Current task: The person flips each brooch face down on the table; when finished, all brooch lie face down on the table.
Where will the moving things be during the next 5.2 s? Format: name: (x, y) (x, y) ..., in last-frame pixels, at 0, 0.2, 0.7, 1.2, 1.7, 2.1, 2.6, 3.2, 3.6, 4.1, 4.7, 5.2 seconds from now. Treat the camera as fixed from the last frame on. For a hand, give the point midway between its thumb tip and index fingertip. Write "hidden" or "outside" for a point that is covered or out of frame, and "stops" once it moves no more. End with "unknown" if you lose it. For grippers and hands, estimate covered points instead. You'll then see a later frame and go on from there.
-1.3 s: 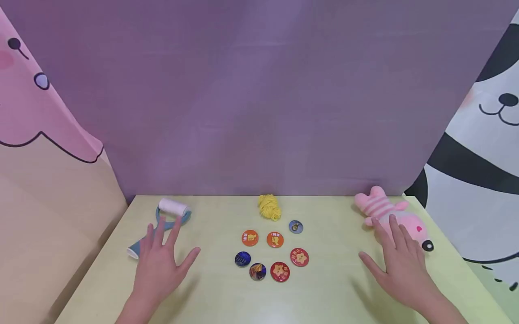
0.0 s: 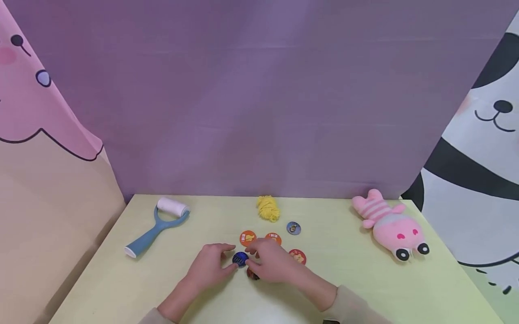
dark blue round brooch: (240, 259) (240, 259) (239, 259) (239, 253) (238, 243) (234, 244) (230, 243) (226, 250) (227, 257) (228, 261) (227, 266) (227, 268)
left hand: (247, 253) (248, 257) (248, 259) (248, 246) (247, 240) (246, 241) (241, 242) (237, 249) (237, 254) (239, 260) (237, 266) (238, 267)
right hand: (256, 255) (254, 258) (251, 259) (253, 249) (252, 239) (249, 239) (246, 238) (242, 248) (242, 254) (243, 259) (242, 264) (243, 264)

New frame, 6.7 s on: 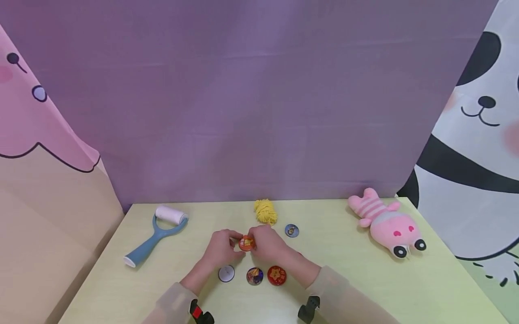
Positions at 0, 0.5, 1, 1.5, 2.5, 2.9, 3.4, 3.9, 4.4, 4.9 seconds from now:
orange round brooch: (247, 243) (248, 243) (247, 244) (245, 235) (243, 216) (243, 213) (244, 217) (242, 222) (243, 227) (243, 235)
left hand: (254, 242) (257, 241) (256, 242) (252, 235) (247, 215) (247, 213) (249, 216) (251, 222) (252, 227) (252, 233)
right hand: (260, 242) (262, 242) (260, 242) (258, 235) (259, 217) (260, 211) (260, 211) (257, 218) (256, 227) (257, 233)

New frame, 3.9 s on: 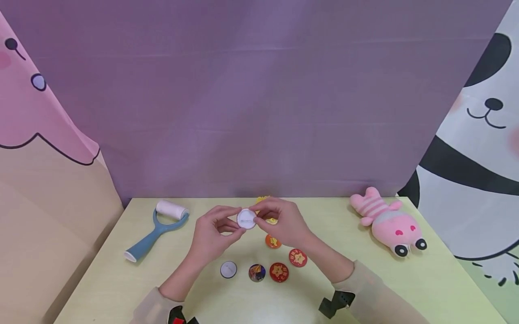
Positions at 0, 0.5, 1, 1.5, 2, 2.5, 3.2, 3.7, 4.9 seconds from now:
orange round brooch: (247, 219) (247, 223) (246, 232) (245, 237) (242, 242) stops
left hand: (254, 219) (255, 223) (255, 230) (255, 236) (253, 241) (251, 242) (251, 245) (257, 246) (265, 271)
right hand: (261, 215) (260, 223) (260, 230) (259, 236) (256, 240) (254, 241) (256, 243) (267, 242) (270, 270)

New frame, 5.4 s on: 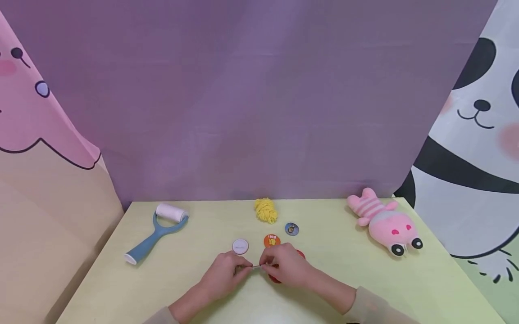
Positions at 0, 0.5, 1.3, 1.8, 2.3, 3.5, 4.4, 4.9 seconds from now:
dark multicolored picture brooch: (256, 266) (256, 257) (255, 254) (253, 256) (252, 262) (252, 271) stops
left hand: (262, 264) (263, 249) (264, 252) (262, 255) (262, 260) (261, 267) (261, 263) (271, 241)
right hand: (271, 264) (271, 250) (269, 247) (266, 254) (265, 260) (265, 268) (269, 263) (285, 236)

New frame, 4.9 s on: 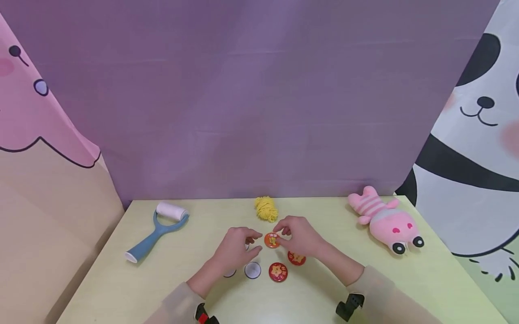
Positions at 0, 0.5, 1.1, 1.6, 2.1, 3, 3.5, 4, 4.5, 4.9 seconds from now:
orange round brooch: (272, 240) (273, 240) (274, 241) (273, 235) (275, 229) (271, 227) (269, 227) (269, 229) (269, 231) (269, 234)
left hand: (272, 240) (281, 238) (279, 238) (279, 234) (281, 229) (277, 223) (278, 225) (278, 227) (277, 229) (278, 232)
right hand: (285, 234) (288, 237) (287, 240) (286, 232) (288, 226) (287, 224) (284, 226) (281, 223) (279, 230) (279, 233)

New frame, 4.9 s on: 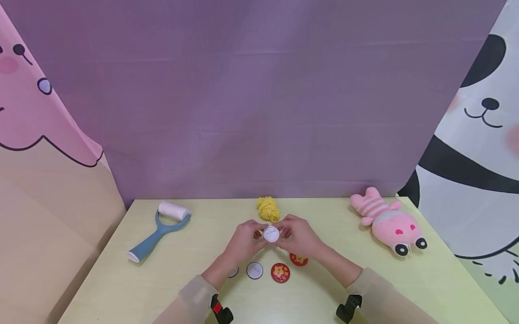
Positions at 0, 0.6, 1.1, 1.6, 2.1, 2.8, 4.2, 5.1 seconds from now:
small light blue brooch: hidden hidden hidden hidden hidden (294, 228) (294, 226) (303, 216)
left hand: (280, 232) (279, 238) (278, 238) (278, 240) (280, 236) (298, 225) (301, 222) (306, 212)
right hand: (281, 233) (281, 238) (281, 240) (281, 240) (290, 228) (308, 221) (307, 225) (315, 214)

